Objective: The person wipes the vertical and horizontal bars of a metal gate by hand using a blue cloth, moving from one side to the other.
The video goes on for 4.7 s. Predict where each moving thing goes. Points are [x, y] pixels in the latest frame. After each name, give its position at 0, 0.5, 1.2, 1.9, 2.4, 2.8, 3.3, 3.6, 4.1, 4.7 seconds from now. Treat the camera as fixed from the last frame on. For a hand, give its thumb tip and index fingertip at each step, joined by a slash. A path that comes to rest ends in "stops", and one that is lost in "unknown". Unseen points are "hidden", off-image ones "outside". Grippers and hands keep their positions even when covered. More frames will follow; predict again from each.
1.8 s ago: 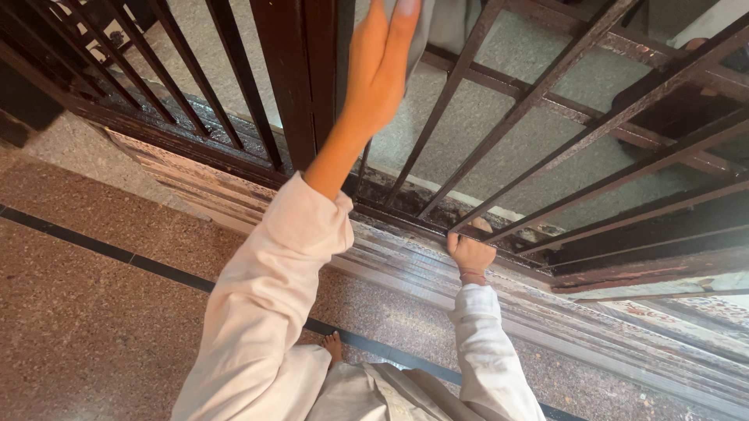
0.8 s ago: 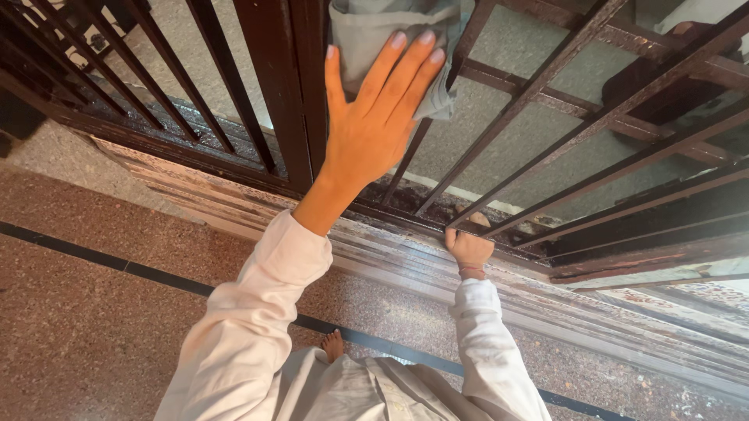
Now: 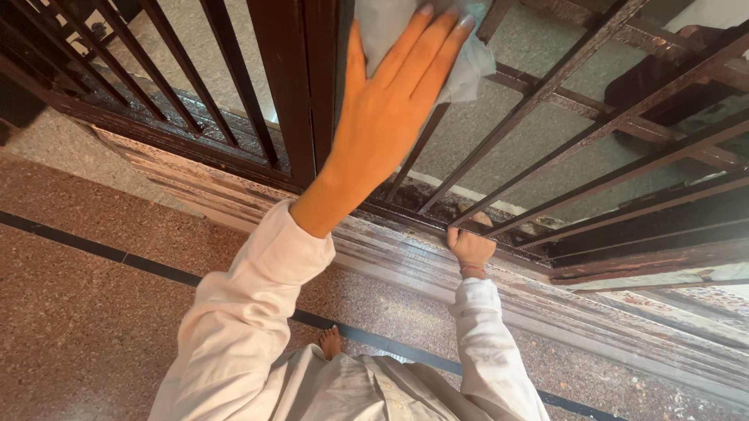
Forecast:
blue cloth: [421, 41] [412, 51] [406, 62] [430, 33] [417, 38] [411, 44] [405, 53] [420, 32] [443, 19] [428, 48]
left hand: [429, 76]/[462, 17] [410, 88]/[444, 37] [402, 95]/[441, 45] [428, 70]/[439, 23] [417, 72]/[442, 25] [414, 83]/[442, 32] [395, 81]/[443, 40] [420, 55]/[440, 17] [411, 69]/[422, 62] [424, 60]/[454, 12]

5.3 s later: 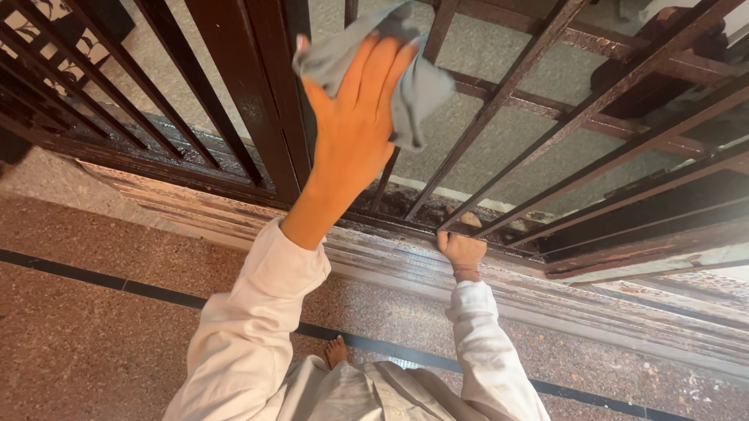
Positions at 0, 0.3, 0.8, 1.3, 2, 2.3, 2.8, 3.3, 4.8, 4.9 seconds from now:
blue cloth: [380, 70] [388, 43] [398, 44] [377, 95] [447, 112] [459, 88] [472, 65] [471, 89] [462, 91] [453, 101]
left hand: [391, 101]/[405, 43] [385, 91]/[400, 34] [393, 79]/[413, 30] [400, 145]/[394, 79] [451, 150]/[464, 98] [477, 130]/[483, 65] [547, 147]/[469, 85] [519, 139]/[480, 76] [501, 157]/[477, 84] [494, 167]/[473, 95]

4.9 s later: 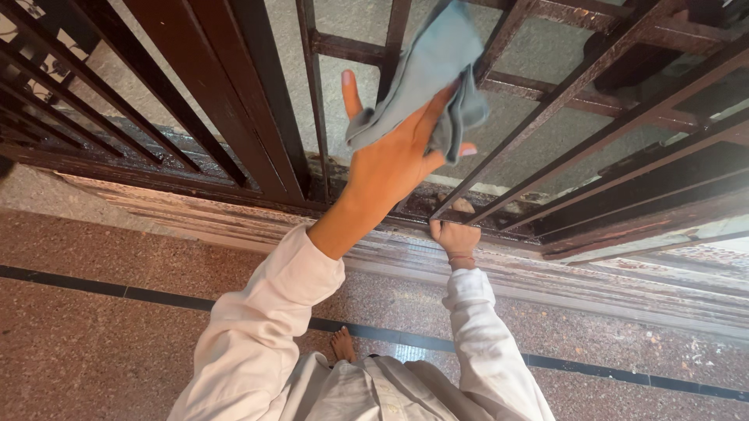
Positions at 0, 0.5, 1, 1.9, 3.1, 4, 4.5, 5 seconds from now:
blue cloth: [427, 82] [434, 71] [440, 65] [445, 72] [452, 53] [440, 88] [477, 101] [484, 98]
left hand: [475, 148]/[448, 75] [493, 144]/[459, 50] [490, 135]/[457, 39] [476, 134]/[453, 59] [522, 119]/[452, 53] [470, 146]/[457, 93] [467, 167]/[493, 116] [471, 146]/[506, 103]

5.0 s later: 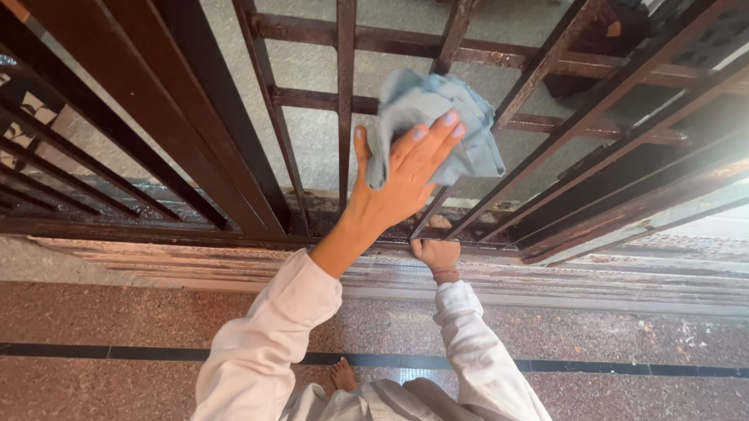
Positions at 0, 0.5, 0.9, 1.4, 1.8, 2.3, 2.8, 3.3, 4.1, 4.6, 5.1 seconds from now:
blue cloth: [435, 126] [467, 111] [469, 103] [449, 132] [457, 125] [467, 100] [470, 101] [451, 135] [458, 125] [457, 127] [460, 99]
left hand: [431, 170]/[454, 130] [448, 153]/[474, 115] [452, 150]/[475, 113] [435, 177]/[452, 148] [441, 162]/[454, 137] [461, 131]/[483, 87] [474, 131]/[488, 88] [429, 170]/[441, 148] [441, 158]/[460, 135] [437, 168]/[465, 135] [462, 128]/[480, 89]

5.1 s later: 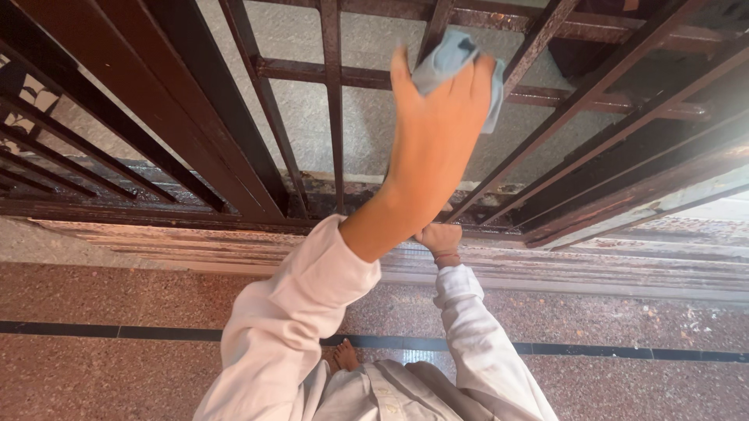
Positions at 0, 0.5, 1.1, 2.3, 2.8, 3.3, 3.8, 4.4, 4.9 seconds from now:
blue cloth: [459, 70] [463, 73] [434, 95] [528, 263] [580, 124] [595, 109] [578, 119] [584, 106] [579, 103]
left hand: [461, 101]/[479, 58] [468, 99]/[487, 54] [440, 159]/[471, 96] [361, 218]/[340, 188] [342, 195]/[327, 174] [344, 183]/[339, 176] [323, 173]/[321, 173] [318, 174]/[316, 175] [315, 174]/[315, 175]
right hand: [413, 215]/[424, 196] [415, 214]/[425, 205] [413, 209]/[418, 197] [557, 272]/[567, 249] [517, 144]/[576, 106] [534, 130]/[591, 92] [514, 139]/[577, 102] [519, 125]/[574, 85] [505, 119]/[579, 84]

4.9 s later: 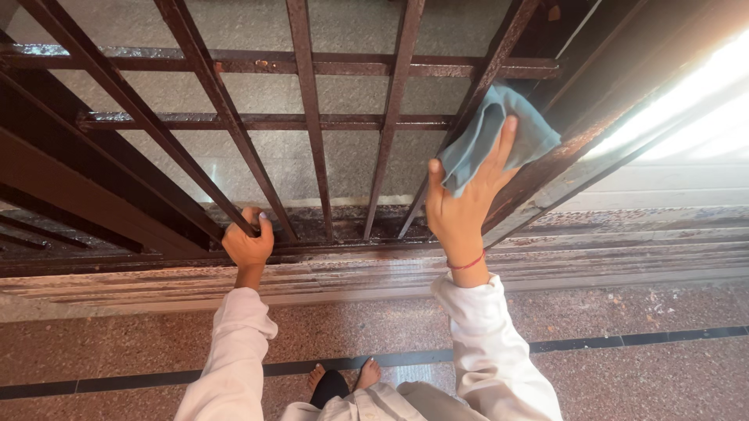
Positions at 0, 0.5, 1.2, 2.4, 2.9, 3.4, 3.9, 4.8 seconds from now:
blue cloth: [499, 136] [506, 123] [503, 121] [515, 129] [515, 114] [521, 125] [510, 120] [514, 114]
right hand: [431, 155]/[496, 117] [449, 139]/[495, 104] [446, 137]/[485, 109] [458, 154]/[498, 109] [460, 145]/[506, 92] [454, 160]/[509, 110] [460, 141]/[492, 108] [458, 132]/[493, 108]

